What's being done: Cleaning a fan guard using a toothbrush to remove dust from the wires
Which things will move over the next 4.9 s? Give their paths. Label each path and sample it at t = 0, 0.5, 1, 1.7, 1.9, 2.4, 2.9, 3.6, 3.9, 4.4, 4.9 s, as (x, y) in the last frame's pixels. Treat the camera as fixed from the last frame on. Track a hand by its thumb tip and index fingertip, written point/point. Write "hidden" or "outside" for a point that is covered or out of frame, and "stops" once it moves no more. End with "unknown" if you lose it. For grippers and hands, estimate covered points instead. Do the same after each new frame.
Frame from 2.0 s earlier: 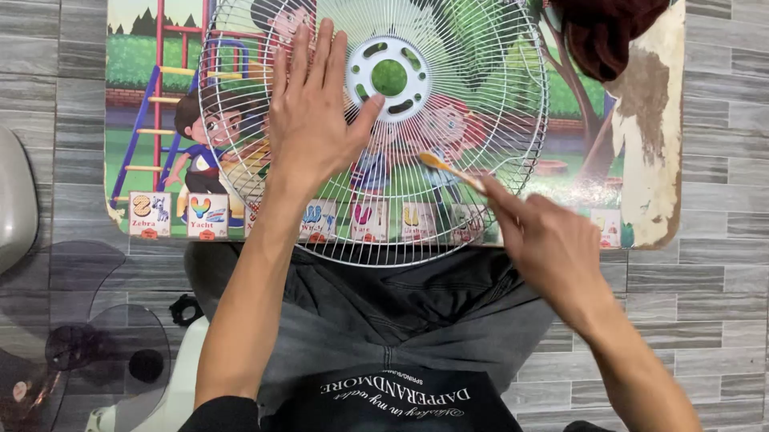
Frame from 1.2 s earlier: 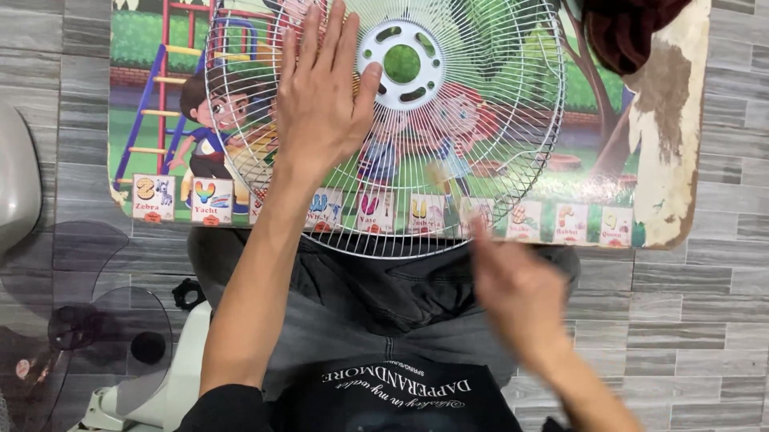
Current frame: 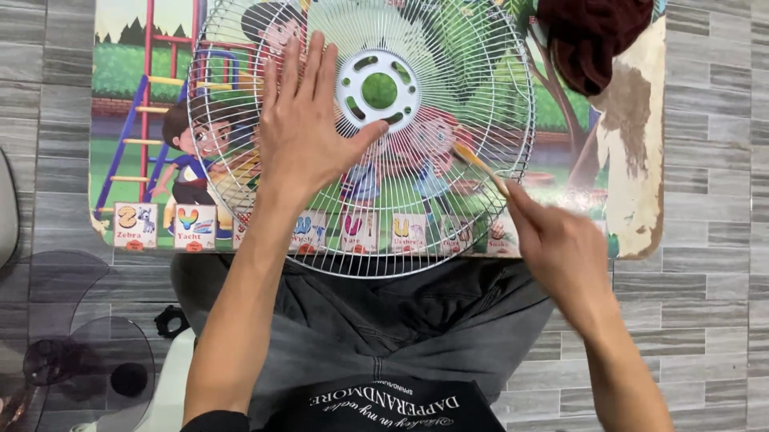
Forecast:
orange and white toothbrush: (485, 170) (494, 77) (483, 18) (499, 107) (510, 81) outside outside (315, 43) (313, 154) (284, 71) (286, 102)
white wire fan guard: (379, 91) (375, 92) (378, 97) (384, 99) (383, 97) (383, 98) (385, 94) (375, 85) (376, 81) (374, 76) (385, 85)
left hand: (385, 124)/(326, 45) (384, 125)/(325, 44) (387, 130)/(329, 52) (390, 132)/(334, 57) (390, 132)/(332, 56) (394, 130)/(333, 60) (395, 121)/(337, 64) (257, 102)/(231, 62) (250, 106)/(234, 58) (244, 107)/(229, 58) (251, 107)/(234, 62)
right hand: (516, 206)/(512, 184) (520, 107)/(513, 106) (502, 44)/(503, 34) (521, 143)/(521, 124) (529, 125)/(531, 104) (433, 35)/(432, 22) (412, 38)/(409, 13) (345, 69)/(352, 64) (366, 179)/(338, 143) (322, 96)/(309, 70) (324, 126)/(315, 101)

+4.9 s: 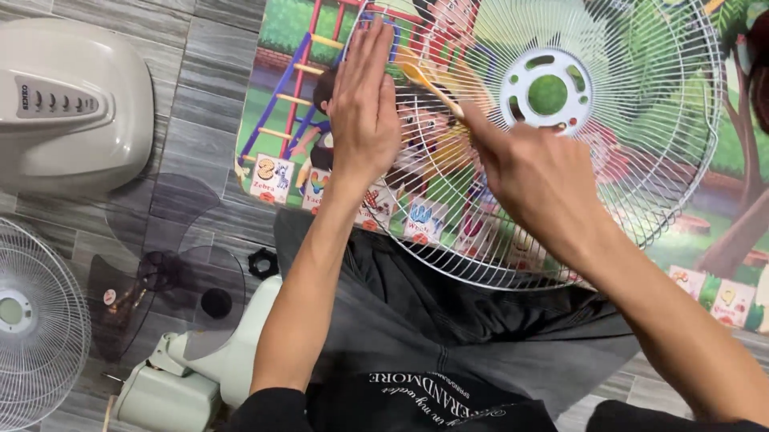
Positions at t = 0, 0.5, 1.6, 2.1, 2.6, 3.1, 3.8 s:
orange and white toothbrush: (436, 91) (533, 246) (547, 244) (645, 139) (658, 75) (637, 54) outside
white wire fan guard: (547, 95) (545, 97) (529, 98) (529, 90) (534, 97) (546, 87) (550, 78)
left hand: (388, 81)/(387, 28) (388, 78)/(387, 28) (389, 79)/(401, 31) (438, 90)/(406, 14) (439, 95)/(407, 14) (429, 83)/(403, 12) (401, 61)/(399, 3)
right hand: (471, 129)/(467, 96) (583, 290)/(573, 247) (600, 279)/(593, 255) (684, 171)/(687, 155) (698, 99)/(702, 109) (676, 94)/(678, 70) (572, 29)/outside

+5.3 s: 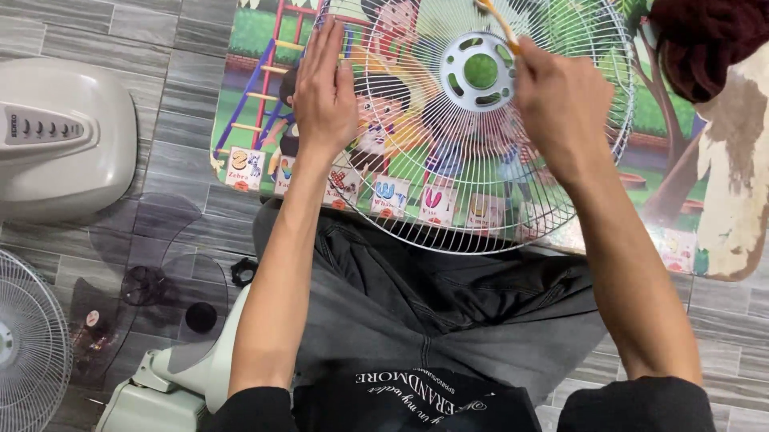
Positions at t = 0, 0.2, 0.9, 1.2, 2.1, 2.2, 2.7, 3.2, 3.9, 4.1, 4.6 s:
orange and white toothbrush: (502, 24) (466, 97) (487, 90) (538, 124) (545, 103) (549, 70) (542, 100) (583, 91) (541, 108) (490, 155) (486, 212)
left hand: (346, 66)/(340, 24) (343, 64)/(338, 21) (345, 61)/(340, 19) (346, 55)/(340, 15) (342, 64)/(336, 19) (344, 65)/(338, 20) (340, 63)/(335, 17) (338, 60)/(334, 10) stops
right hand: (521, 50)/(519, 48) (500, 133)/(496, 114) (515, 114)/(515, 103) (567, 156)/(566, 141) (568, 135)/(567, 126) (567, 97)/(569, 106) (568, 137)/(567, 139) (607, 122)/(607, 113) (533, 154)/(556, 122) (511, 203)/(510, 173) (512, 257)/(510, 232)

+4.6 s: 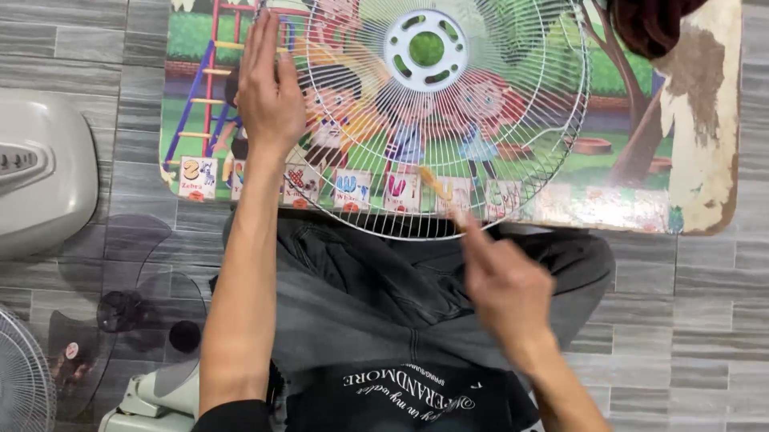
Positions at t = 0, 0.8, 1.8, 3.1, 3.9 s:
orange and white toothbrush: (445, 198) (508, 196) (407, 177) (342, 73) (344, 84)
white wire fan guard: (425, 50) (429, 44) (432, 45) (401, 52) (406, 41)
left hand: (285, 60)/(275, 15) (288, 49)/(274, 17) (302, 46)/(286, 18) (261, 84)/(250, 46) (261, 77)/(250, 40)
right hand: (476, 240)/(470, 215) (509, 237)/(506, 225) (444, 205)/(440, 183) (371, 77)/(399, 80) (393, 69)/(363, 66)

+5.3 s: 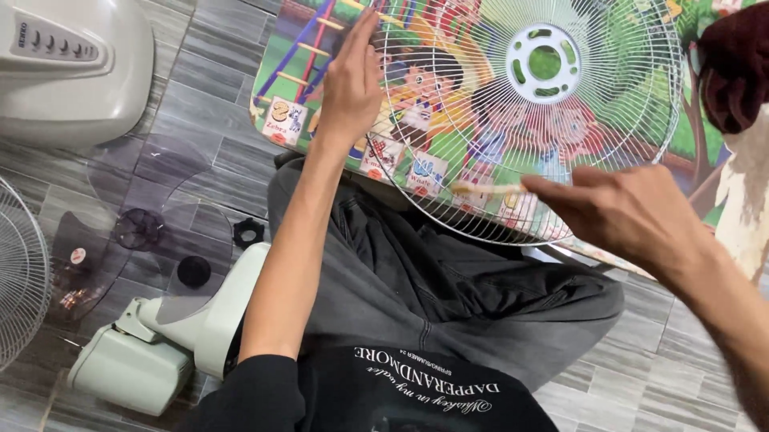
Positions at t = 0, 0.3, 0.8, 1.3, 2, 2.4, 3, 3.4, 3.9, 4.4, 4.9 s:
orange and white toothbrush: (493, 188) (483, 215) (500, 229) (600, 230) (609, 203) (585, 217) (589, 194) (660, 157) (621, 198) (620, 178) (633, 201)
white wire fan guard: (543, 64) (542, 61) (568, 61) (571, 66) (560, 67) (555, 63) (555, 64) (556, 63) (556, 59) stops
left hand: (371, 50)/(374, 13) (368, 48)/(374, 10) (538, 114)/(553, 67) (537, 125)/(550, 87) (524, 127)/(537, 90) (520, 124)/(530, 87) (520, 123)/(532, 86) (521, 122)/(534, 85) (521, 118)/(530, 83) stops
right hand: (557, 191)/(528, 170) (540, 237)/(517, 203) (514, 266)/(524, 246) (587, 270)/(603, 249) (621, 239)/(605, 272) (603, 244)/(600, 223) (612, 231)/(610, 214) (659, 197)/(668, 180) (615, 239)/(628, 221) (613, 221)/(620, 202) (622, 243)/(638, 225)

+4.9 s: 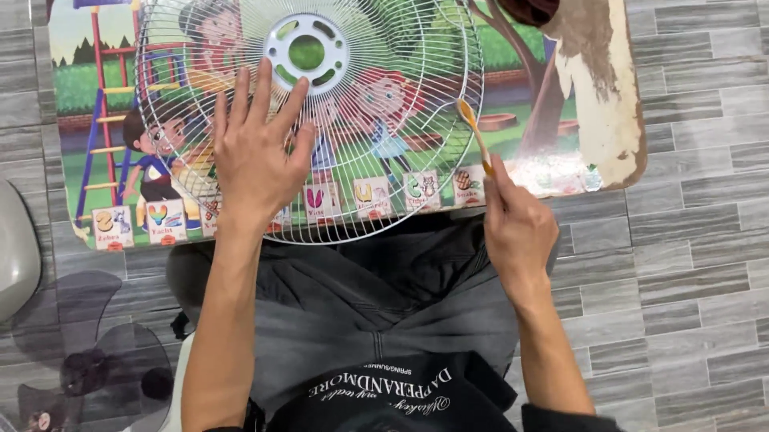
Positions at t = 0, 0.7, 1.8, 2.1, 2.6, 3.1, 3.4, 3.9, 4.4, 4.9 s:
orange and white toothbrush: (479, 137) (462, 136) (447, 112) (483, 149) (453, 125) (456, 142) (450, 132) (467, 110) (459, 124) (457, 128)
white wire fan guard: (305, 53) (307, 52) (301, 50) (302, 50) (299, 47) (299, 47) (300, 45) (298, 48) (292, 45) (290, 48)
left hand: (311, 124)/(307, 84) (310, 124)/(307, 84) (306, 122)/(302, 81) (305, 123)/(302, 82) (305, 119)/(301, 76) (306, 121)/(301, 80) (305, 119)/(301, 79) (304, 120)/(298, 79) (298, 120)/(294, 77) (294, 123)/(290, 83)
right hand: (491, 181)/(496, 157) (438, 181)/(447, 175) (445, 161)/(453, 144) (473, 196)/(469, 191) (433, 168)/(433, 184) (443, 187)/(449, 177) (428, 175)/(423, 194) (450, 155)/(453, 170) (449, 173)/(453, 192) (447, 177)/(455, 165)

